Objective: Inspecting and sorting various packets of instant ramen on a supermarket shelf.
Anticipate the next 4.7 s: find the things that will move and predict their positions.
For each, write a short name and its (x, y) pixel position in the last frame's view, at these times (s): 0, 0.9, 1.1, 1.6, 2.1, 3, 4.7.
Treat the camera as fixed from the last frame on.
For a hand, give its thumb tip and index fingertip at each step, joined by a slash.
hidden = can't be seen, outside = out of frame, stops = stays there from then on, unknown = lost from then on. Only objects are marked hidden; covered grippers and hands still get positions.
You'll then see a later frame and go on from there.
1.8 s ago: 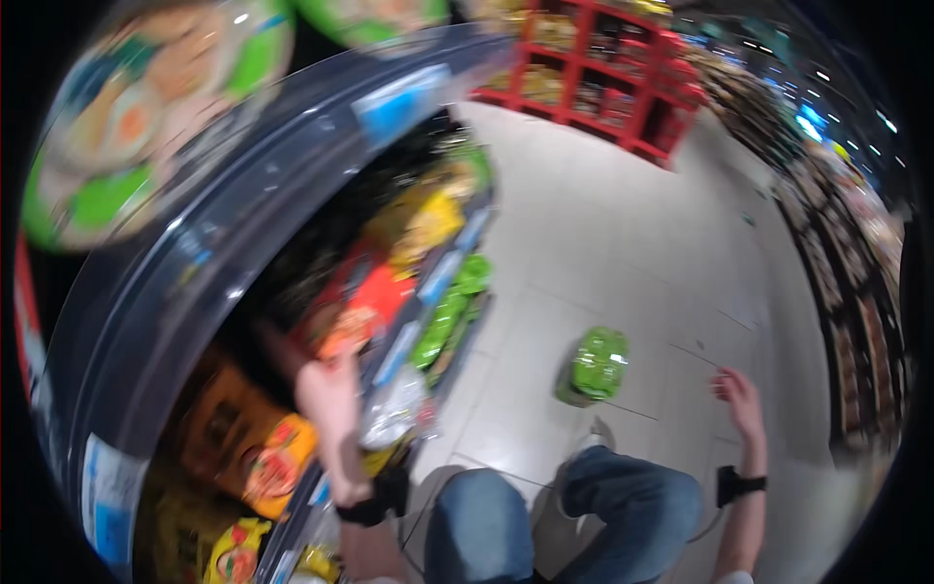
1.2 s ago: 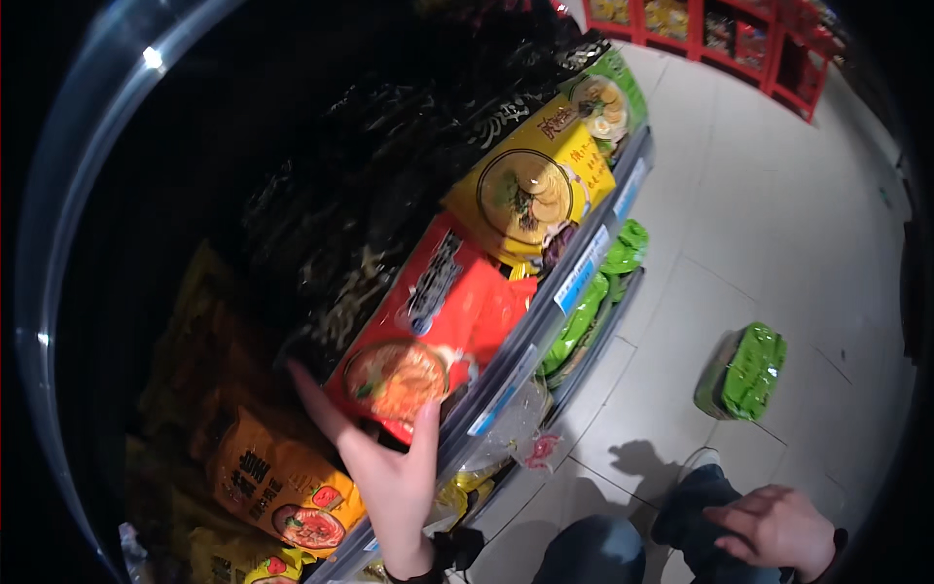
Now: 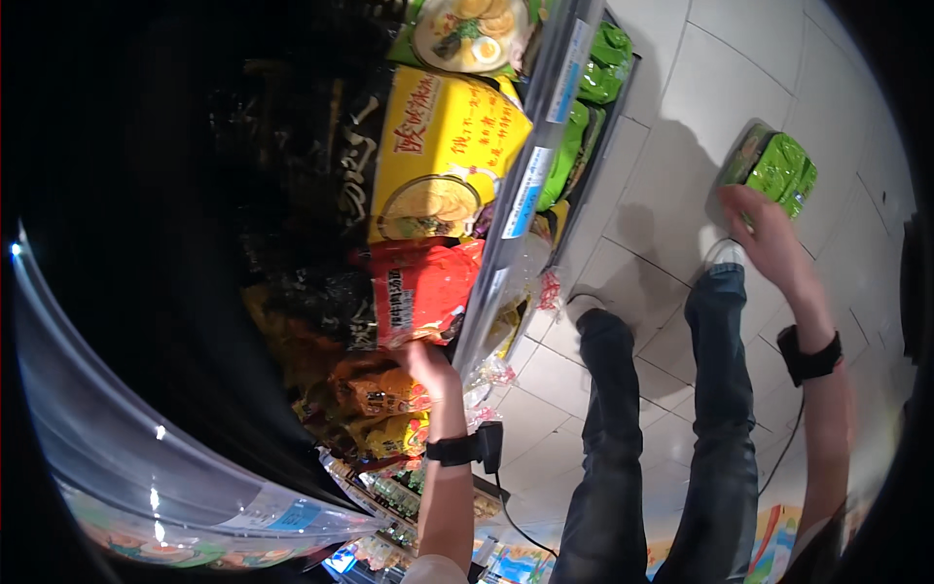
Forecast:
red and black ramen packet: (401, 295) (516, 412) (592, 379) (646, 263) (657, 255) (681, 260) (681, 260)
red and black ramen packet: hidden (360, 286) (360, 286) (333, 282) (327, 295) (360, 299) (620, 246)
left hand: (401, 334)/(386, 324) (435, 466)/(398, 419) (546, 428)/(504, 351) (300, 303)/(307, 279) (258, 302)/(263, 281) (280, 319)/(281, 306) (586, 255)/(588, 249)
right hand: (732, 214)/(724, 201) (573, 501)/(587, 344) (623, 426)/(634, 328) (651, 272)/(670, 240) (681, 277)/(696, 241) (674, 311)/(678, 281) (706, 280)/(703, 282)

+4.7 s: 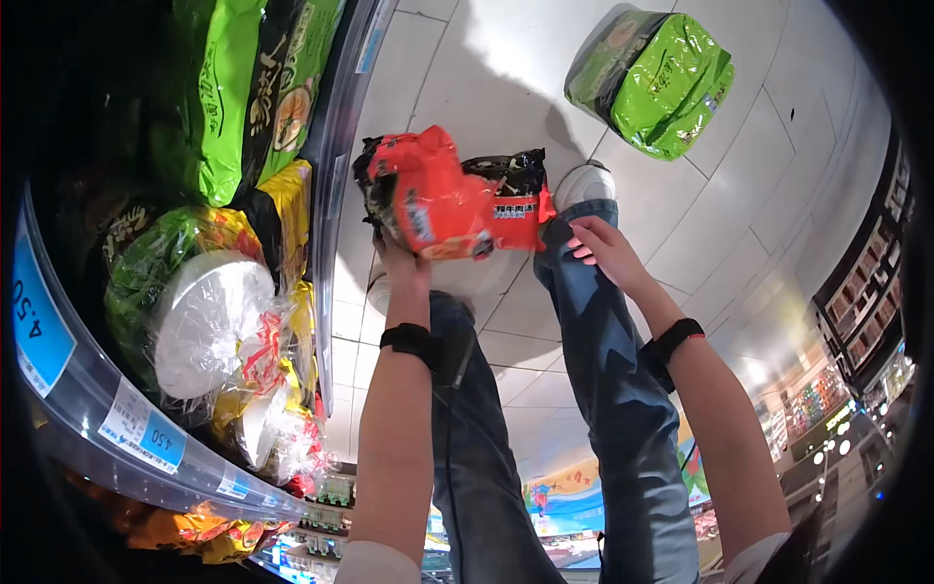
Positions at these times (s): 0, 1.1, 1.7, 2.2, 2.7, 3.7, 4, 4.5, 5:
red and black ramen packet: (430, 197) (451, 217) stops
red and black ramen packet: hidden hidden hidden hidden (187, 575) (527, 458) (501, 463) (469, 471) (440, 459)
right hand: (576, 227)/(569, 227) (567, 255)/(565, 245) (576, 246)/(573, 240) (571, 249)/(568, 238) (474, 427)/(448, 387) (608, 491)/(588, 439) (578, 481)/(559, 440) (611, 482)/(594, 436) (629, 456)/(604, 424)

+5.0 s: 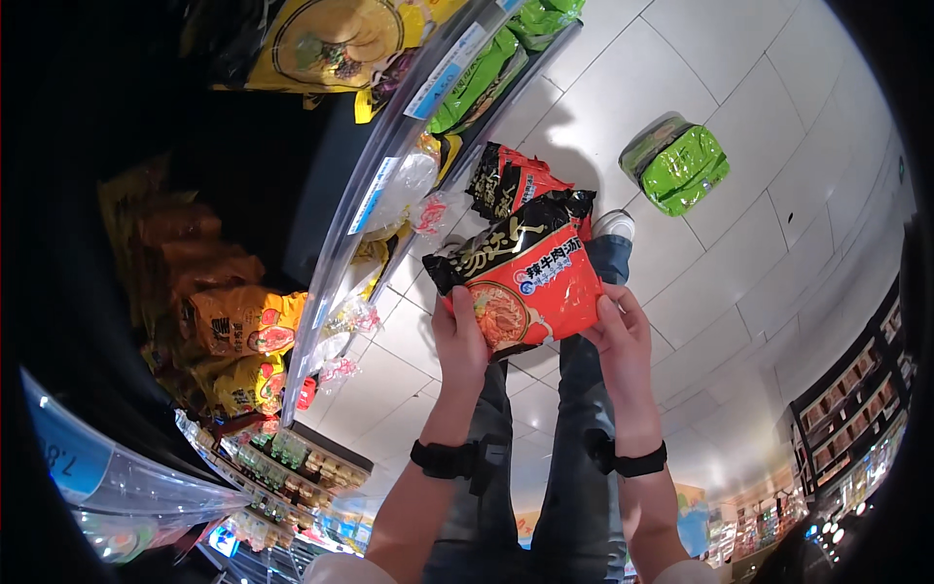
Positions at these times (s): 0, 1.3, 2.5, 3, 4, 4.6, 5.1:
red and black ramen packet: (517, 277) (566, 335) (527, 278) (564, 281) (561, 313) (566, 333) (567, 318)
left hand: (457, 284)/(477, 286) (489, 328)/(512, 297) (409, 250)/(450, 228) (424, 212)/(474, 207) (466, 243)/(464, 248) (476, 276)/(484, 282) (515, 379)/(507, 377)
right hand: (608, 296)/(597, 286) (696, 375)/(717, 335) (635, 369)/(639, 357) (684, 360)/(650, 350) (684, 285)/(652, 272) (681, 330)/(652, 318) (527, 447)/(589, 343)

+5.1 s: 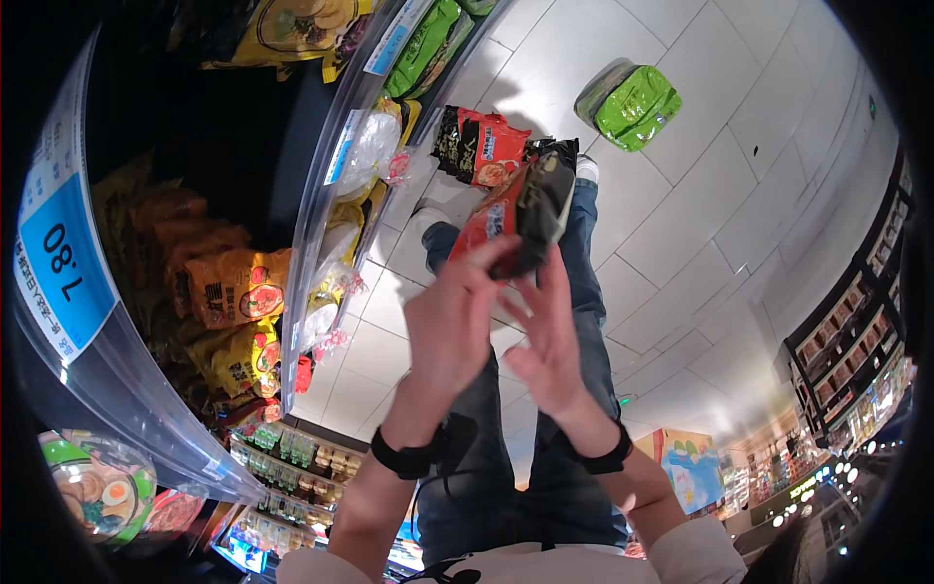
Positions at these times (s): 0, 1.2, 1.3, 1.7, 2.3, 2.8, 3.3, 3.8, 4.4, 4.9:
red and black ramen packet: (521, 216) (527, 230) (521, 229) (521, 246) (547, 211) (692, 236) (706, 263) (719, 270) (549, 211) (206, 190)
left hand: (484, 277)/(476, 278) (426, 234)/(452, 222) (423, 233)/(456, 226) (443, 204)/(452, 225) (495, 224)/(479, 237) (603, 327)/(573, 311) (595, 339)/(568, 326) (586, 350)/(595, 330) (413, 242)/(357, 168) (187, 264)/(202, 242)
right hand: (505, 342)/(550, 244) (596, 242)/(577, 220) (593, 241)/(575, 219) (568, 251)/(552, 244) (564, 242)/(542, 232) (658, 227)/(648, 192) (684, 231)/(681, 200) (693, 242)/(686, 209) (607, 209)/(605, 193) (537, 247)/(537, 152)

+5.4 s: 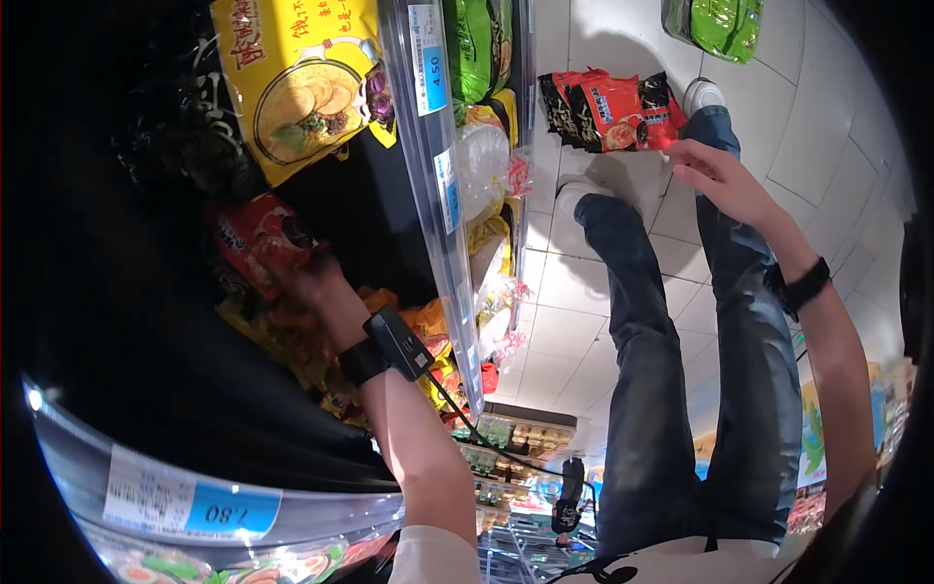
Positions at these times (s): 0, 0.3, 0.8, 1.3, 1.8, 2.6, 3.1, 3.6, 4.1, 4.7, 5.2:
red and black ramen packet: (613, 114) (613, 114) (613, 114) (602, 109) (601, 108) (663, 101) (775, 112) (778, 213) (771, 258) (732, 301) (728, 302)
red and black ramen packet: (260, 241) (217, 254) hidden hidden hidden hidden (210, 241) stops
left hand: (261, 251)/(264, 245) (274, 252)/(251, 237) (236, 251)/(240, 230) (239, 242)/(248, 217) (269, 278)/(250, 268) (257, 246)/(260, 236) (613, 158)/(550, 114) (559, 193)/(567, 160) (641, 259)/(653, 287) (646, 288)/(644, 306) (699, 310)/(701, 306)
right hand: (682, 172)/(672, 157) (679, 137)/(680, 135) (662, 132)/(660, 120) (614, 128)/(634, 108) (620, 126)/(630, 111) (675, 133)/(664, 129) (730, 209)/(714, 144) (734, 215)/(712, 165) (761, 208)/(740, 176) (773, 194)/(730, 174) (762, 196)/(716, 171)

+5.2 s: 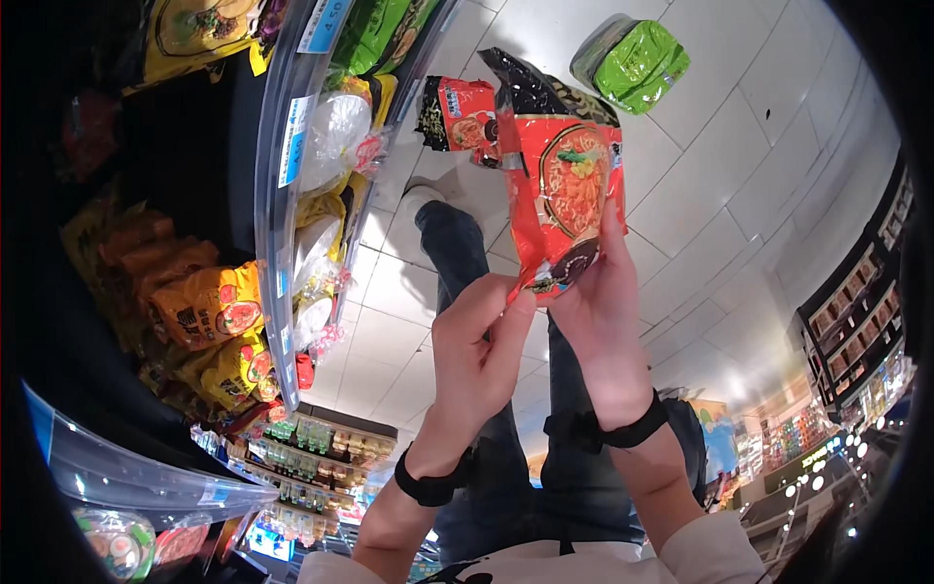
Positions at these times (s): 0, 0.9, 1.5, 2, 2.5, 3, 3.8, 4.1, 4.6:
red and black ramen packet: (562, 175) (515, 214) (517, 215) (504, 232) (519, 237) (513, 248) (527, 208) (531, 203) (533, 164)
left hand: (530, 301)/(533, 298) (469, 260)/(457, 210) (467, 273)/(456, 218) (454, 302)/(456, 236) (468, 265)/(465, 237) (426, 219)/(466, 211) (448, 217)/(454, 263) (450, 209)/(450, 265) (440, 219)/(404, 166)
right hand: (619, 207)/(575, 179) (535, 252)/(568, 227) (649, 214)/(668, 174) (605, 201)/(594, 204) (579, 187)/(575, 175) (572, 187)/(555, 181) (591, 167)/(569, 176) (590, 162)/(570, 172) (586, 161)/(588, 155)

